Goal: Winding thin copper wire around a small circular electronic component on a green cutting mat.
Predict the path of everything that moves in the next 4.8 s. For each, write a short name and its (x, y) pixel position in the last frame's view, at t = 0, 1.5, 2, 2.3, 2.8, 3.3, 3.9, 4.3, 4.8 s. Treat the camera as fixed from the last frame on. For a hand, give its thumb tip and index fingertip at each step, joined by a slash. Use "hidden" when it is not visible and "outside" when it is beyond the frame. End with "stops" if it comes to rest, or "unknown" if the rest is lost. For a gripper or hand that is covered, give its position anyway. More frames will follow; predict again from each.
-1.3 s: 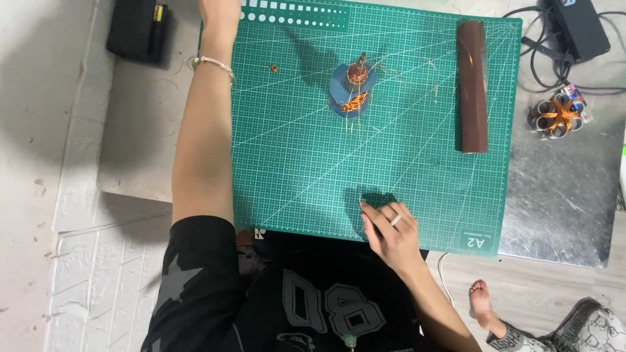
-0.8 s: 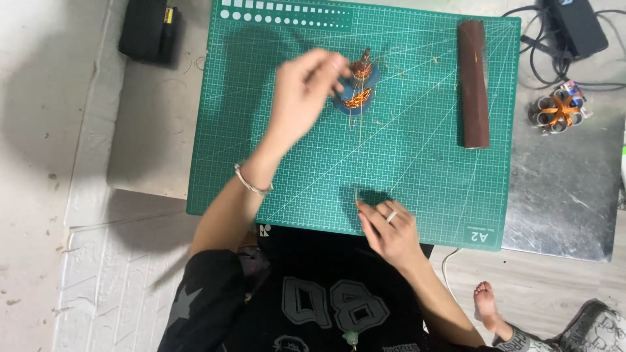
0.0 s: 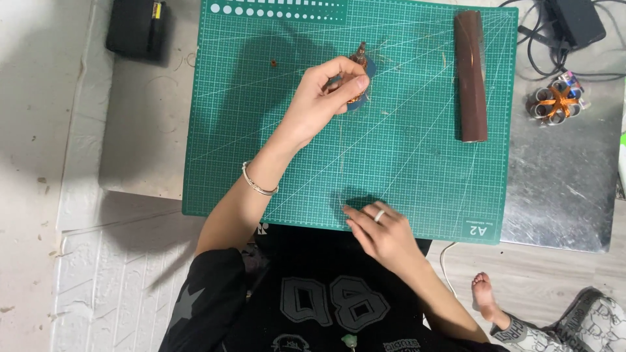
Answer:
thin copper wire: (342, 156) (380, 106) (377, 103) (381, 112) (380, 98) (362, 94) (360, 74) (354, 71) (358, 68)
left hand: (367, 81)/(366, 87) (365, 106)/(380, 113) (384, 116)/(390, 116) (381, 119)/(387, 115) (378, 126)/(380, 106) (369, 115)/(378, 98) (386, 115)/(369, 137) (393, 117)/(403, 114) (395, 135)/(394, 101)
right hand: (348, 220)/(345, 208) (414, 129)/(407, 129) (416, 104)/(429, 78) (384, 117)/(383, 100) (273, 139)/(273, 119) (291, 123)/(296, 115) (371, 70)/(368, 56) (364, 51)/(360, 76) (357, 49)/(361, 66)

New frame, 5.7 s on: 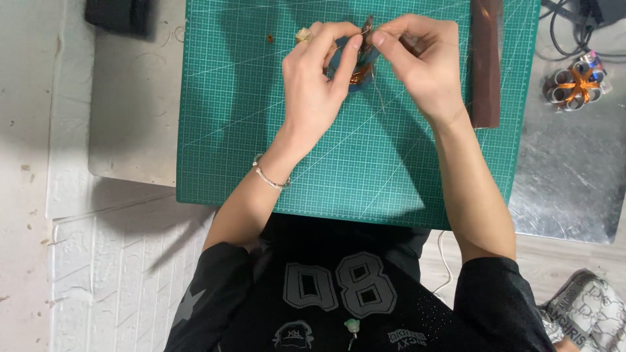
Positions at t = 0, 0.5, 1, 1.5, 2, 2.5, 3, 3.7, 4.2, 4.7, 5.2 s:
thin copper wire: (369, 35) (367, 41) (364, 37) (369, 36) (366, 36) (367, 39) (367, 41) (364, 41) (372, 45) (367, 48) (364, 40)
left hand: (356, 39)/(359, 36) (359, 43)/(361, 55) (364, 52)/(366, 72) (357, 44)/(361, 52) (356, 46)/(358, 36) (350, 53)/(353, 40) (347, 50)/(350, 42) (343, 48)/(349, 51) (362, 59)/(362, 59) (357, 56)/(371, 49) (355, 50)/(363, 45)
right hand: (374, 31)/(372, 42) (372, 34)/(366, 37) (370, 30)/(373, 39) (375, 32)/(379, 33) (376, 33)/(376, 32) (379, 39)/(382, 37) (382, 40)/(383, 40) (381, 41)/(385, 41) (382, 67)/(380, 70) (361, 92)/(361, 88) (367, 71)/(367, 65)

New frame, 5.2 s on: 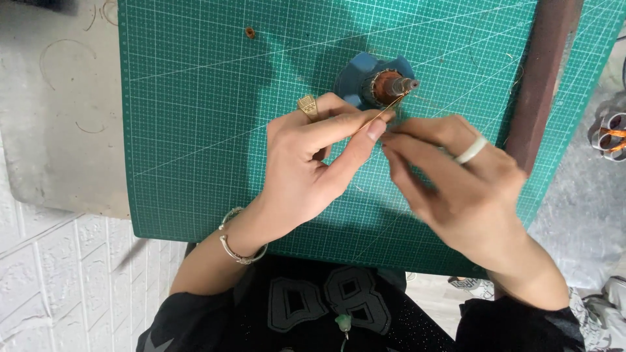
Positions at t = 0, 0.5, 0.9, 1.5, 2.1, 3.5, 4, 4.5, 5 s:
thin copper wire: (391, 107) (398, 103) (400, 96) (406, 94) (390, 114) (414, 99) (417, 97) (414, 105) (411, 117)
left hand: (378, 129)/(389, 115) (376, 130)/(385, 122) (392, 109)/(393, 103) (393, 100)/(393, 107) (370, 125)/(362, 135) (418, 137)/(399, 118) (395, 138)/(393, 123) (404, 135)/(410, 126) (395, 128)/(410, 122)
right hand: (388, 149)/(390, 141) (400, 114)/(427, 119) (407, 110)/(403, 109) (411, 114)/(404, 108) (414, 109)/(404, 106) (439, 95)/(429, 91) (430, 101)/(430, 106) (422, 117)/(430, 112) (411, 158)/(409, 145)

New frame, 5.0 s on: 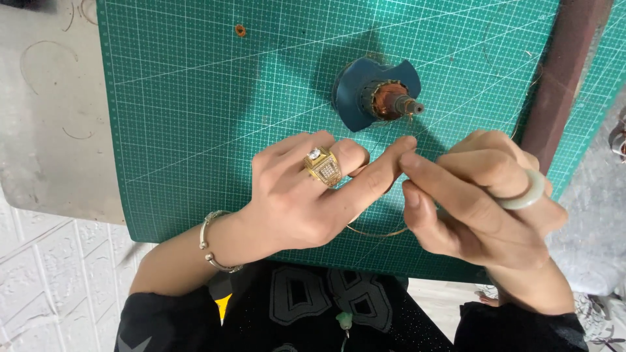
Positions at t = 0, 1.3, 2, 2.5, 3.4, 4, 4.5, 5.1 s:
thin copper wire: (409, 137) (397, 130) (407, 122) (418, 121) (417, 117) (417, 109) (411, 119) (414, 117)
left hand: (390, 150)/(407, 144) (389, 147)/(389, 145) (402, 169)/(400, 166) (405, 153)/(402, 126) (374, 127)/(393, 126) (378, 128)/(392, 117) stops
right hand: (408, 181)/(406, 166) (402, 139)/(409, 142) (409, 147)/(407, 142) (428, 144)/(431, 166) (446, 155)/(430, 150) (458, 121)/(436, 117) (436, 157)/(421, 152) (440, 140)/(424, 143)

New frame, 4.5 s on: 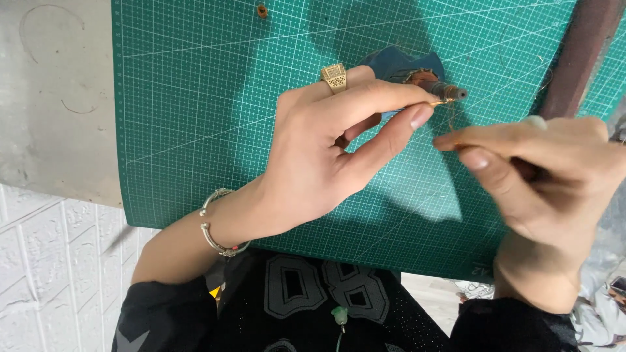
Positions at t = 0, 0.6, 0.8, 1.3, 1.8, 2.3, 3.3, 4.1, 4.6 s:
thin copper wire: (449, 110) (452, 109) (456, 101) (449, 111) (418, 127) (438, 106) (457, 112) stops
left hand: (419, 112)/(432, 105) (421, 114)/(432, 104) (421, 111)/(429, 99) (423, 115)/(430, 101) (412, 113)/(423, 88) (425, 112)/(434, 107) (415, 112)/(419, 112) (408, 103)/(411, 107) (416, 124)/(420, 126)
right hand: (469, 151)/(450, 146) (472, 134)/(453, 137) (495, 93)/(478, 105) (490, 136)/(472, 132) (411, 179)/(407, 166) (397, 179)/(396, 150) (466, 124)/(446, 134) (483, 120)/(464, 123) (454, 137)/(456, 122)

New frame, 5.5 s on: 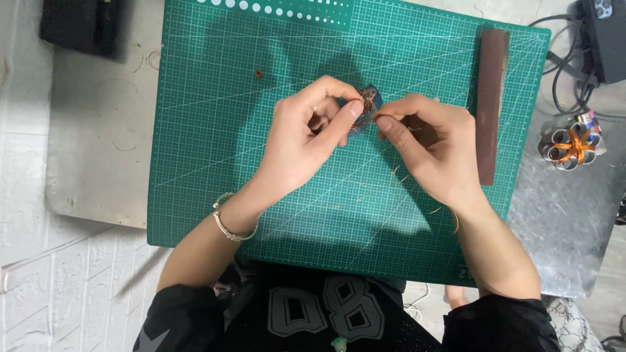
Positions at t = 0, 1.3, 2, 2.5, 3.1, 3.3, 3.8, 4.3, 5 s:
thin copper wire: (373, 110) (377, 103) (378, 99) (375, 107) (380, 102) (382, 104) (381, 119) (382, 107) (391, 137)
left hand: (359, 108)/(362, 109) (358, 91)/(359, 92) (358, 98)/(376, 79) (367, 102)/(375, 89) (359, 108)/(365, 89) (357, 106)/(363, 93) (356, 124)/(362, 121) (359, 131)/(366, 130) (368, 138)/(384, 137)
right hand: (379, 119)/(377, 120) (387, 114)/(384, 116) (389, 112)/(388, 74) (383, 115)/(375, 92) (391, 108)/(384, 103) (393, 108)/(388, 108) (386, 137)/(383, 138) (390, 128)/(392, 136) (400, 152)/(396, 148)

